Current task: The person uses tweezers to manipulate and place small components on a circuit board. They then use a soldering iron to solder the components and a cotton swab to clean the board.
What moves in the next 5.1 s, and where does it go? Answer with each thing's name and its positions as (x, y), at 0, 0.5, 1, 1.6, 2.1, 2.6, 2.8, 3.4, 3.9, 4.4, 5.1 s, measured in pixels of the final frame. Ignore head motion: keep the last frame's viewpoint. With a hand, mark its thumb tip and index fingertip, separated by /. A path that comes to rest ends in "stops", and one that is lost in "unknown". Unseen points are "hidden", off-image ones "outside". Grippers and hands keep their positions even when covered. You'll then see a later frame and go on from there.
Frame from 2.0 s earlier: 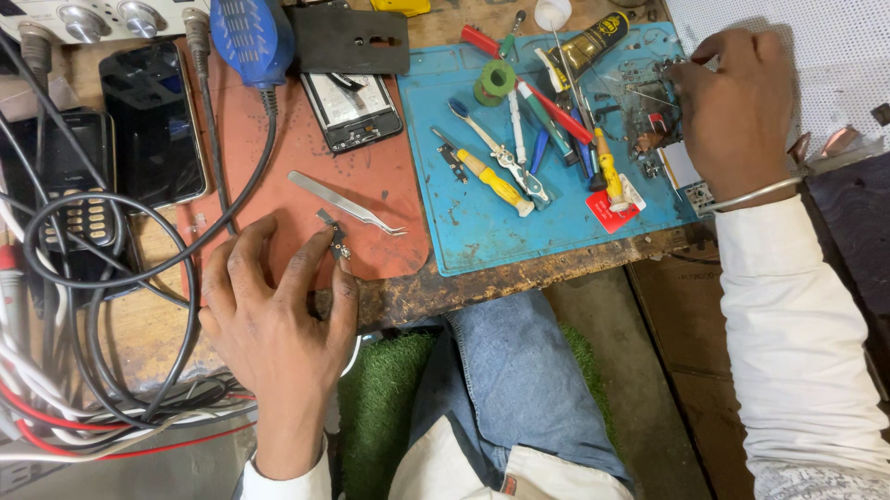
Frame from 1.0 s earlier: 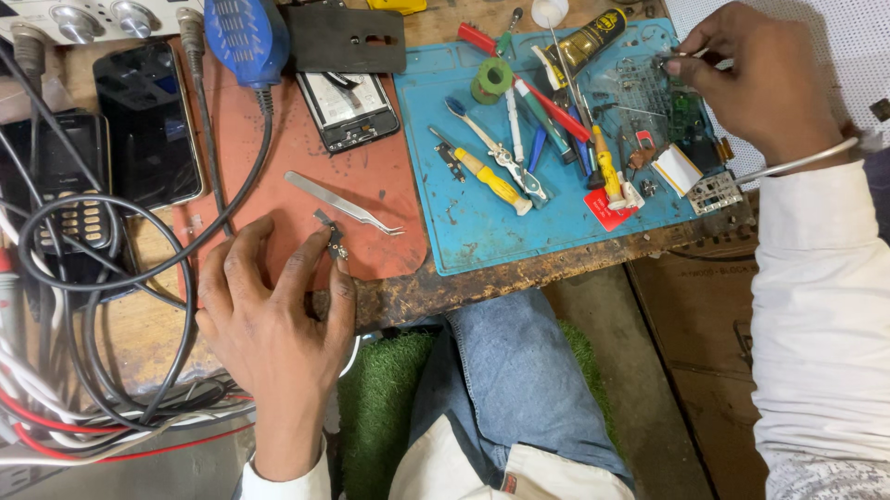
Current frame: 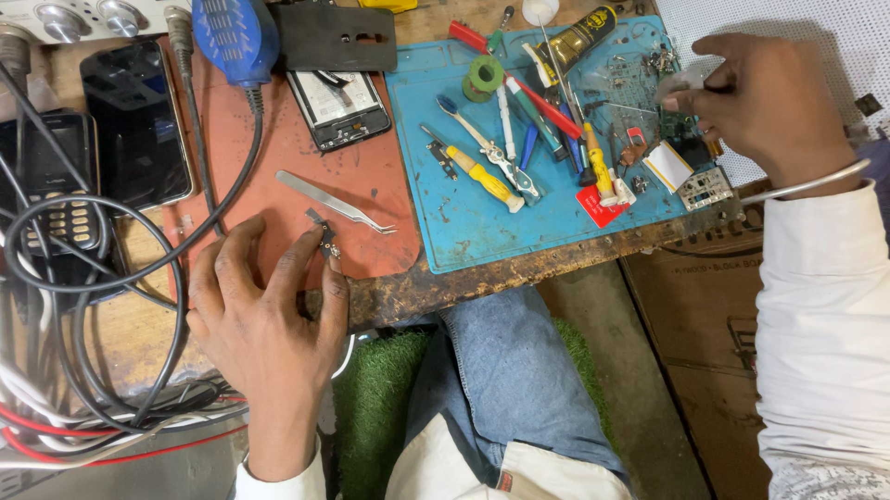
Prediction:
small metal plate with yellow backing: hidden hidden hidden (660, 65) (370, 240) (382, 235) (378, 243) (389, 248) (383, 232) (389, 226) (379, 215)
small black circuit board with flex cable: (325, 237) (327, 237) (328, 237) (339, 236) (354, 229) (363, 229) (363, 228) (364, 228) stops
left hand: (331, 266)/(312, 236) (333, 269)/(314, 234) (335, 269)/(315, 234) (348, 271)/(325, 233) (362, 263)/(337, 225) (374, 259)/(350, 218) (374, 259)/(351, 220) (380, 265)/(353, 225) (378, 263)/(354, 222) (378, 263)/(354, 222) (381, 254)/(346, 224)
right hand: (674, 103)/(703, 54) (694, 76)/(695, 72) (667, 84)/(679, 64) (663, 44)/(672, 37) (388, 240)/(373, 217) (396, 236)/(388, 216) (397, 251)/(382, 234) (409, 266)/(389, 235) (395, 229)/(389, 216) (397, 238)/(380, 202) (385, 222)/(373, 192)

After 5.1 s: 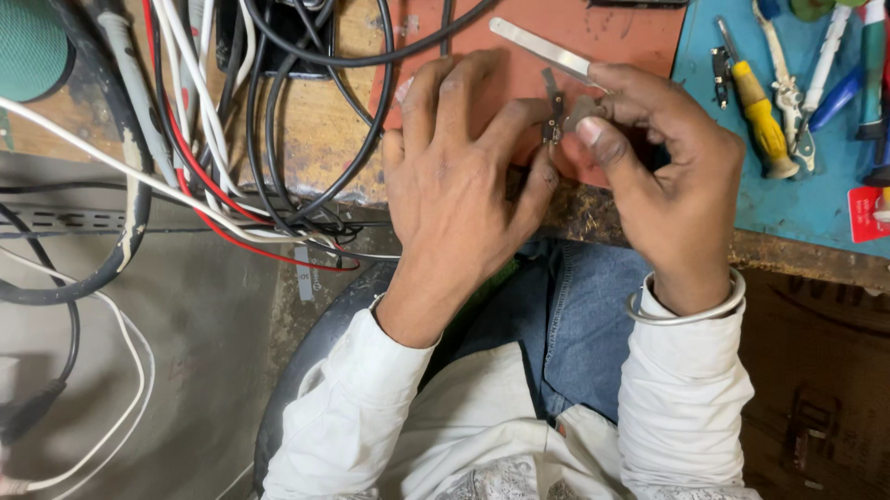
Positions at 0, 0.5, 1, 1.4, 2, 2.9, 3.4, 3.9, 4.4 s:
small metal plate with yellow backing: (581, 114) (573, 110) (568, 112) (569, 115) (562, 115) (572, 117) (567, 113) (569, 114) (578, 106)
left hand: (549, 160)/(535, 109) (543, 160)/(531, 118) (537, 166)/(522, 124) (538, 161)/(523, 118) stops
right hand: (583, 125)/(591, 83) (576, 119)/(587, 84) (566, 126)/(578, 87) (567, 130)/(574, 94) (563, 128)/(573, 96) (564, 127)/(579, 100) (567, 123)/(579, 101) (568, 114)/(577, 90) (574, 112)/(585, 87)

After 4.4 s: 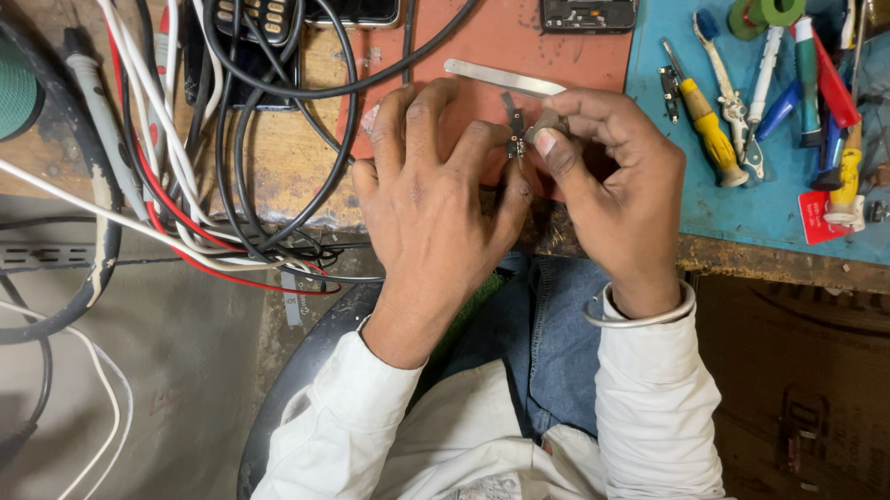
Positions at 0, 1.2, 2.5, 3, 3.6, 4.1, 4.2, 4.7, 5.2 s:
small metal plate with yellow backing: (544, 125) (539, 122) (533, 139) (536, 128) (534, 121) (529, 132) (530, 128) (531, 122) (535, 118)

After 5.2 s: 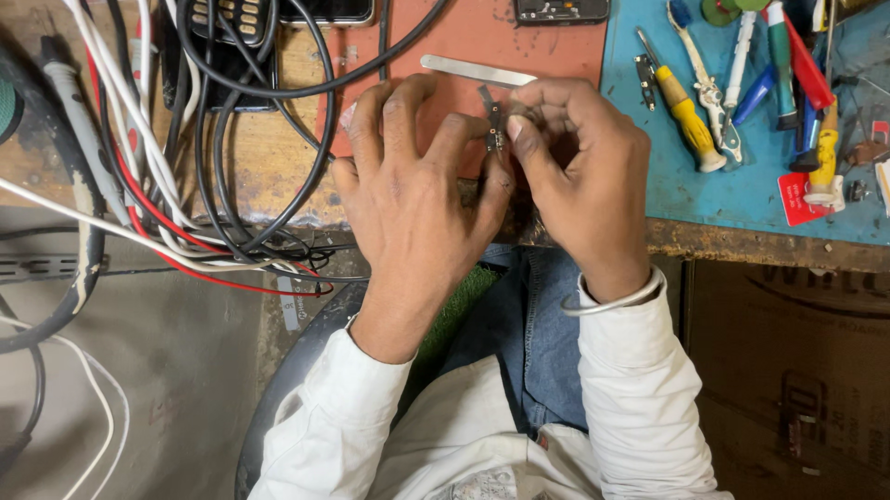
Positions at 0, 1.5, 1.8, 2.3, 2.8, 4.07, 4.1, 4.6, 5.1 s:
curved metal tweezers: (494, 74) (494, 74) (494, 74) (494, 74) (494, 74) (640, 34) (675, 40) (605, 156) (594, 178)
small metal plate with yellow backing: (517, 112) (511, 124) (512, 115) (513, 118) (518, 121) (576, 49) stops
right hand: (513, 127)/(520, 103) (508, 129)/(514, 112) (515, 129)/(519, 106) (512, 133)/(517, 95) (517, 135)/(522, 103) (598, 105)/(636, 48) (611, 109)/(656, 45) (548, 131)/(547, 111) (530, 157)/(537, 130)

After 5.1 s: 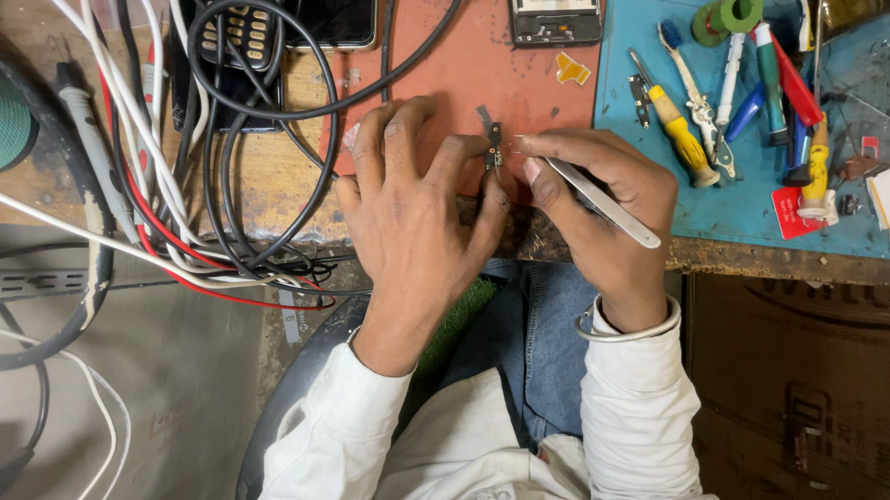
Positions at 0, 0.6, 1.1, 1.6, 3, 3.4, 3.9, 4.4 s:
curved metal tweezers: (591, 193) (588, 145) (585, 135) (585, 137) (585, 125) (585, 125) stops
right hand: (529, 172)/(535, 147) (525, 158)/(549, 131) (520, 154)/(548, 126) (518, 159)/(544, 132) (519, 147)/(547, 123) stops

